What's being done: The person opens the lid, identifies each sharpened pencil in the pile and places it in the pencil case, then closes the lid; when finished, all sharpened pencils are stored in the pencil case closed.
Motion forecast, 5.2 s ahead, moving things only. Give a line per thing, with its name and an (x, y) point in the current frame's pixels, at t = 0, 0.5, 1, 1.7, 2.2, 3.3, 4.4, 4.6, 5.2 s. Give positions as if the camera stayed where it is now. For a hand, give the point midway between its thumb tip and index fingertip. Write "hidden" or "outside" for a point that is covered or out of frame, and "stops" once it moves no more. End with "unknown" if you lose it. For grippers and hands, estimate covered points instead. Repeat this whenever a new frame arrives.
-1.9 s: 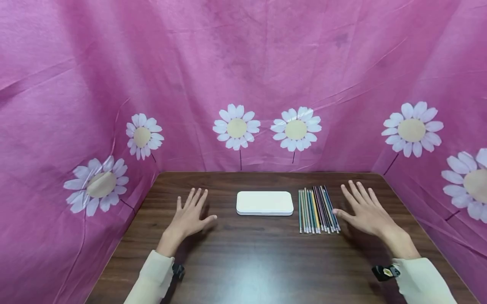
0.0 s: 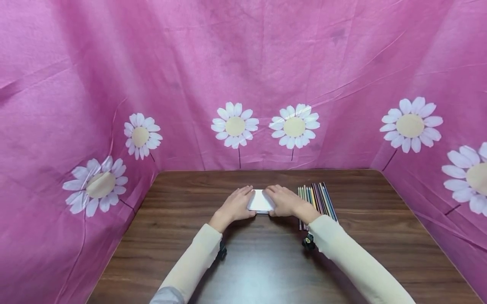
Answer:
left hand: (259, 204) (260, 203) (259, 204) (258, 202) (248, 199) (251, 205) stops
right hand: (272, 204) (271, 206) (272, 205) (271, 201) (275, 195) (286, 178) (323, 179) (334, 190) (339, 201)

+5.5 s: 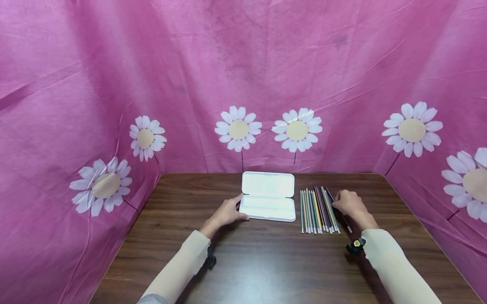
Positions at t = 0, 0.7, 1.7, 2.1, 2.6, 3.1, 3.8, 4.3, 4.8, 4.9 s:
dark blue pencil: (338, 209) (331, 198) (278, 194) (270, 200) (266, 206) (266, 209) stops
right hand: (344, 207) (334, 196) (285, 195) (276, 201) (271, 207) (270, 209) (274, 198) (308, 185) (337, 196) (340, 200)

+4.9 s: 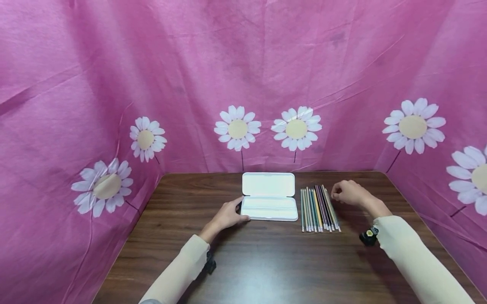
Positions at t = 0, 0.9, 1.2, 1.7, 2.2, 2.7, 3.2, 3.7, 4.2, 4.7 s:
light blue pencil: (333, 209) (335, 210) (338, 210) (336, 204) (312, 190) (286, 190) (271, 196) (267, 204) stops
right hand: (340, 198) (343, 209) (347, 209) (339, 202) (319, 194) (294, 192) (277, 197) (273, 205) (271, 207) (275, 202)

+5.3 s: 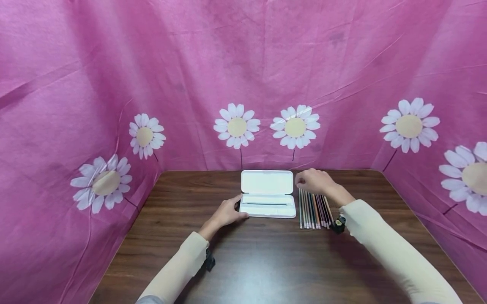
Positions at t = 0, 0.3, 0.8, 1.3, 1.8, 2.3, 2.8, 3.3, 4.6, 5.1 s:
tan yellow pencil: (329, 209) (329, 209) (329, 209) (328, 203) (332, 204) (313, 183) (282, 186) (270, 194) (266, 202) (266, 202)
right hand: (305, 187) (323, 194) (336, 203) (337, 203) (339, 204) (322, 188) (292, 189) (278, 194) (276, 197) (303, 191)

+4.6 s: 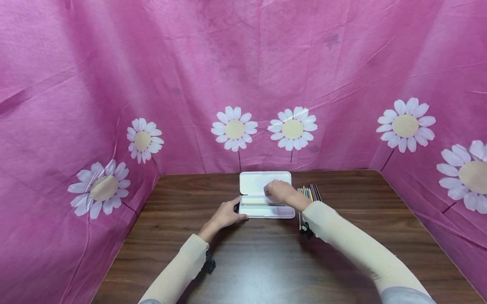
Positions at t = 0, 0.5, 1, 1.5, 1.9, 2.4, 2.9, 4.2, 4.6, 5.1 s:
grey pencil: (324, 208) (324, 208) (324, 208) (325, 207) (329, 208) (327, 202) (304, 187) (266, 196) (263, 200) (262, 201)
right hand: (274, 199) (301, 192) (328, 203) (333, 208) (337, 210) (335, 204) (316, 191) (277, 197) (274, 200) (275, 202)

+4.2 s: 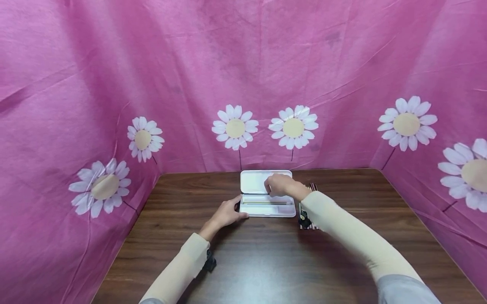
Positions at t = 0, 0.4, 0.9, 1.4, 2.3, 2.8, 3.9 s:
right hand: (277, 195) (275, 199) (276, 201) (278, 198) (321, 191) (331, 206) (335, 209)

